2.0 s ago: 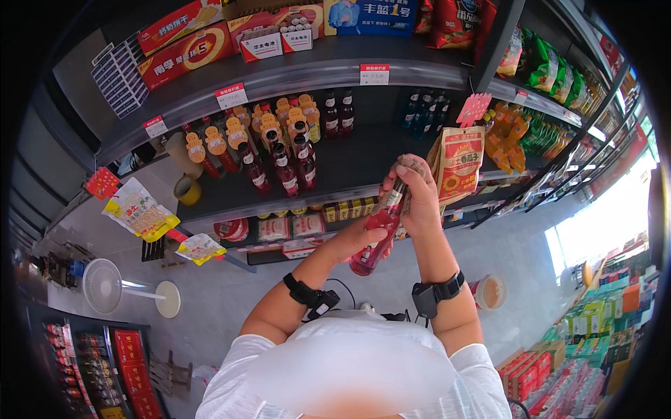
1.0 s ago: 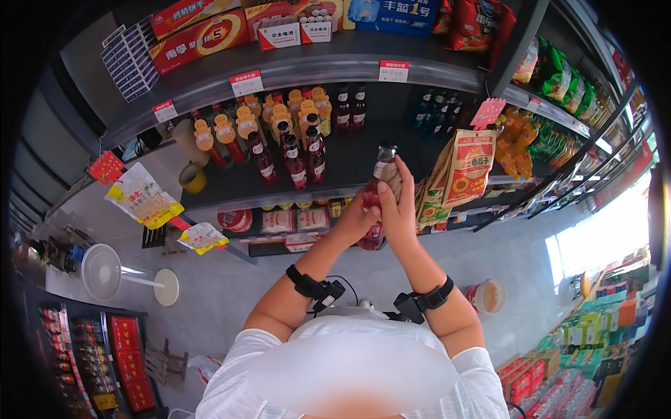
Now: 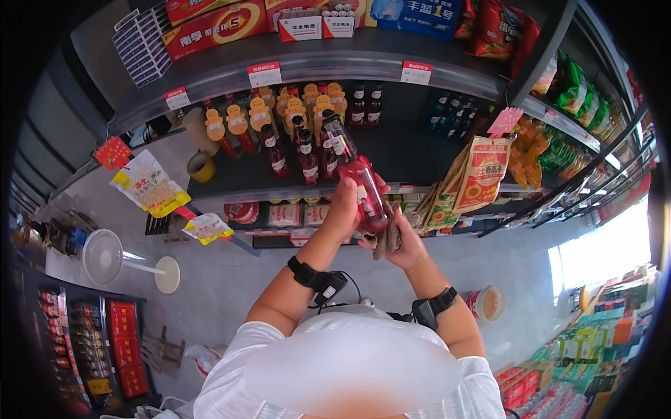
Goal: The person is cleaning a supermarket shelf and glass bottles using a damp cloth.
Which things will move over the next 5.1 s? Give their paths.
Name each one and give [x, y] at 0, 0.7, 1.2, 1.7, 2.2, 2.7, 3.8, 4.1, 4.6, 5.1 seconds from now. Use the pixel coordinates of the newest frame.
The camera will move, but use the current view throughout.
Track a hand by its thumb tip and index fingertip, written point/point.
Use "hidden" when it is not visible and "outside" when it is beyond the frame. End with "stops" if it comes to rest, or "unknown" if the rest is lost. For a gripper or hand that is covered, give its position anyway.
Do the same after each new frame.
red drink glass bottle: [359, 178] [367, 180] [385, 193] [372, 173] [381, 171] [405, 175] [359, 218] [351, 215] [357, 182] [385, 163]
gray-brown cloth: [384, 237] [407, 204] [402, 166] [389, 195] [409, 222] [416, 224] [387, 206] [390, 208] [383, 235] [390, 195]
left hand: [344, 178]/[369, 167] [366, 177]/[374, 174] [390, 203]/[383, 180] [369, 180]/[374, 171] [372, 170]/[391, 167] [402, 180]/[401, 159] [355, 219]/[375, 219] [345, 216]/[369, 215] [343, 174]/[370, 172] [379, 169]/[375, 155]
right hand: [393, 210]/[375, 206] [404, 195]/[408, 184] [390, 166]/[404, 146] [380, 200]/[397, 173] [406, 206]/[397, 198] [407, 215]/[408, 198] [377, 194]/[377, 184] [385, 196]/[385, 191] [368, 215]/[366, 198] [373, 192]/[385, 181]

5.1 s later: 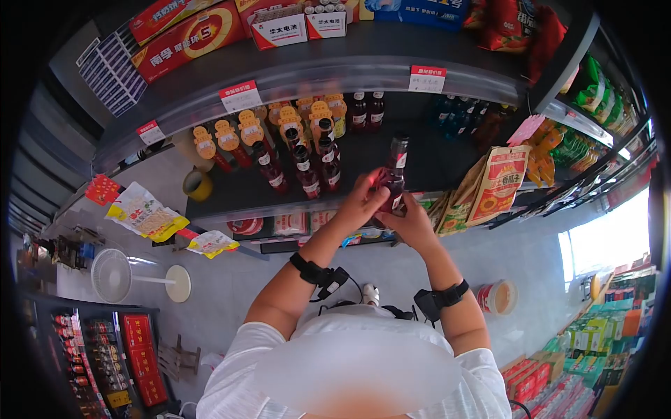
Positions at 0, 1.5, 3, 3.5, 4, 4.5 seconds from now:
red drink glass bottle: [392, 180] [399, 140] [397, 108] stops
gray-brown cloth: [398, 216] hidden [394, 157] [391, 153] [396, 152] hidden
left hand: [386, 189]/[381, 170] [400, 151]/[387, 135] [396, 121]/[387, 117] [392, 119]/[386, 116] [392, 138]/[390, 136] [373, 129]/[363, 127]
right hand: [380, 215]/[393, 199] [396, 155]/[410, 143] [393, 127]/[402, 122] [387, 124]/[400, 114] [395, 142]/[402, 130] [371, 136]/[381, 122]

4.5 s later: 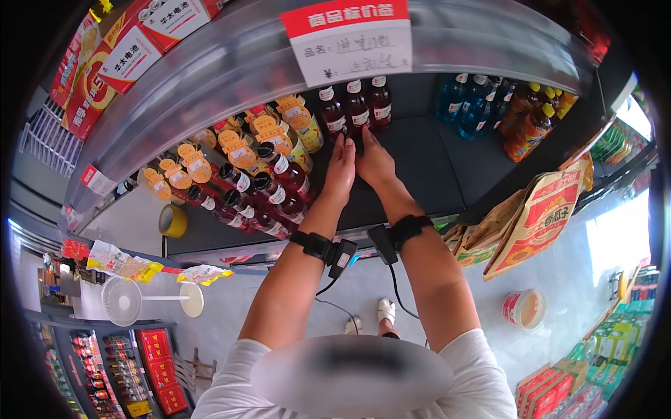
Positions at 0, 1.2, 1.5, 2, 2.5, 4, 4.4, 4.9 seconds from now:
red drink glass bottle: [283, 201] [283, 201] [285, 202] [329, 242] [342, 283] [381, 337] [400, 345] [389, 330]
gray-brown cloth: hidden [346, 186] [346, 203] [347, 251] [411, 308] [404, 353] [433, 367] [448, 373]
left hand: [350, 140]/[343, 135] [325, 189]/[333, 179] [331, 231]/[337, 219] [317, 282]/[288, 234] [344, 331]/[343, 291] [394, 392]/[399, 363] [411, 399]/[425, 369] [395, 384]/[406, 337]
right hand: [354, 147]/[368, 125] [326, 176]/[327, 157] [258, 201]/[270, 172] [307, 236]/[320, 218] [477, 286]/[442, 260] [385, 362]/[380, 299] [423, 378]/[397, 317] [437, 376]/[455, 342]

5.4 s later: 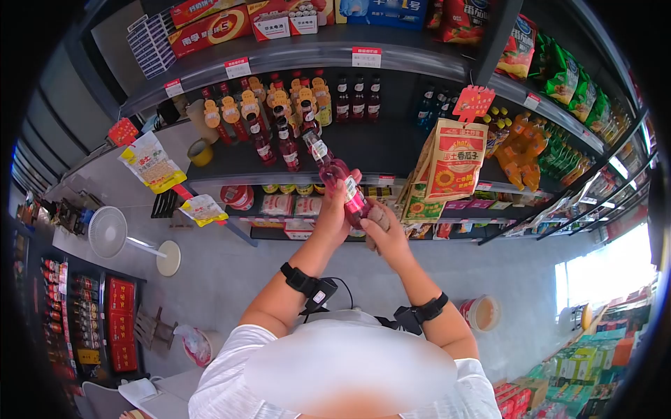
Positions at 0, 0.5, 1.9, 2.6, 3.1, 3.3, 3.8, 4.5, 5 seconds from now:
red drink glass bottle: [339, 182] [337, 164] [330, 170] [319, 169] [348, 205] [347, 204] [348, 197] [343, 196] [336, 188]
gray-brown cloth: [376, 223] [363, 218] [347, 199] [340, 224] [365, 185] [364, 184] [362, 179] [359, 180] [355, 178]
left hand: [338, 179]/[348, 169] [338, 169]/[347, 165] [331, 179]/[333, 164] [331, 179]/[324, 164] [354, 216]/[361, 199] [351, 211]/[361, 200] [351, 208]/[358, 200] [346, 204]/[356, 204] [326, 185]/[350, 196]
right hand: [365, 220]/[370, 201] [354, 209]/[362, 195] [341, 177]/[335, 174] [342, 202]/[332, 209] [358, 162]/[358, 152] [361, 161]/[361, 155] [360, 156]/[352, 151] [347, 168]/[350, 153] [343, 164]/[355, 155]

